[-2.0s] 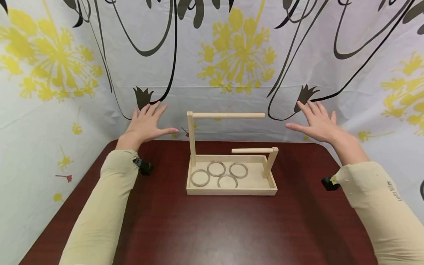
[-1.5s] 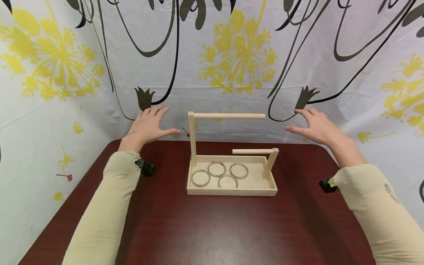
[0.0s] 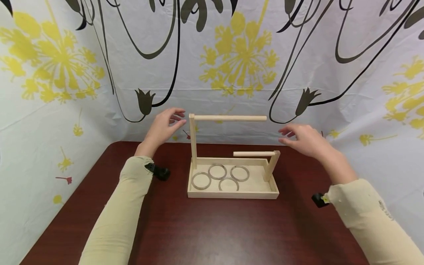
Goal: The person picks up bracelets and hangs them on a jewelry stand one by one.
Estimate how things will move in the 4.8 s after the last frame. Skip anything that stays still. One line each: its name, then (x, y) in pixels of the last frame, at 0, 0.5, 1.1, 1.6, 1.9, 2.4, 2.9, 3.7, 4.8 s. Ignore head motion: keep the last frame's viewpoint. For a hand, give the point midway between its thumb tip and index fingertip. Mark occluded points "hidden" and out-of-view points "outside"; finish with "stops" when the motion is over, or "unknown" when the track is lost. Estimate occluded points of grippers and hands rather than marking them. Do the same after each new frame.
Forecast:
right hand: (282, 136) (272, 141) (257, 144) (244, 145) (232, 148) (216, 157) (211, 164) (212, 175) (209, 174)

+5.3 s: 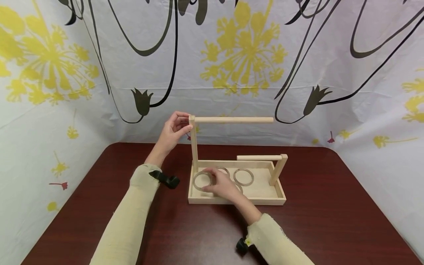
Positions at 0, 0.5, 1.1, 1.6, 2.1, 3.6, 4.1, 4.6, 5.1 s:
translucent pale pink bangle bracelet: (203, 181) (203, 180) (203, 182) (203, 181) (203, 176) (208, 160) (225, 147) (251, 134) (270, 128)
right hand: (206, 180) (205, 184) (206, 186) (206, 182) (203, 176) (210, 159) (228, 145) (253, 133) (274, 126)

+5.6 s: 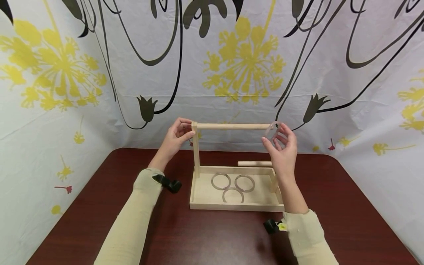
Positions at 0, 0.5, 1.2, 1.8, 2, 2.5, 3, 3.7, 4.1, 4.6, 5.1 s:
translucent pale pink bangle bracelet: (272, 132) (266, 130) (251, 131) (241, 132) (239, 132) stops
right hand: (276, 131) (271, 130) (254, 133) (245, 132) (244, 132) (244, 133) (247, 136) (248, 140) (245, 143) (237, 150) (226, 162)

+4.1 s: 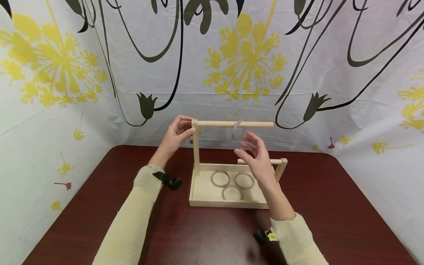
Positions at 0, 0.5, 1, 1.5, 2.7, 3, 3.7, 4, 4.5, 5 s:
translucent pale pink bangle bracelet: (221, 179) (221, 179) (221, 179) (221, 179) (220, 178) (220, 179) (215, 180) (214, 179) (212, 177) (210, 175)
right hand: (246, 141) (237, 148) (226, 159) (219, 172) (227, 174) (223, 178) (218, 179) (215, 176) (212, 175) (210, 174)

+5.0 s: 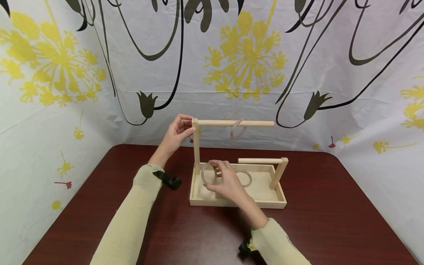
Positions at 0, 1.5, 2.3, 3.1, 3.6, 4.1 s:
translucent pale pink bangle bracelet: (210, 174) (214, 167) (238, 146) (264, 128) (267, 126) (263, 126)
right hand: (210, 174) (215, 167) (240, 145) (266, 127) (271, 124) (266, 124)

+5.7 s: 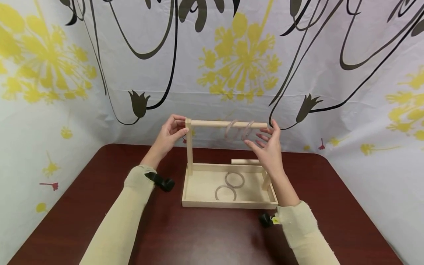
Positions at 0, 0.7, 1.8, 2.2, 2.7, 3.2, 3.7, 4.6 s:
left hand: (191, 125) (190, 124) (190, 135) (198, 143) (206, 153) (213, 162) (218, 169) (226, 180)
right hand: (264, 130) (270, 151) (275, 158) stops

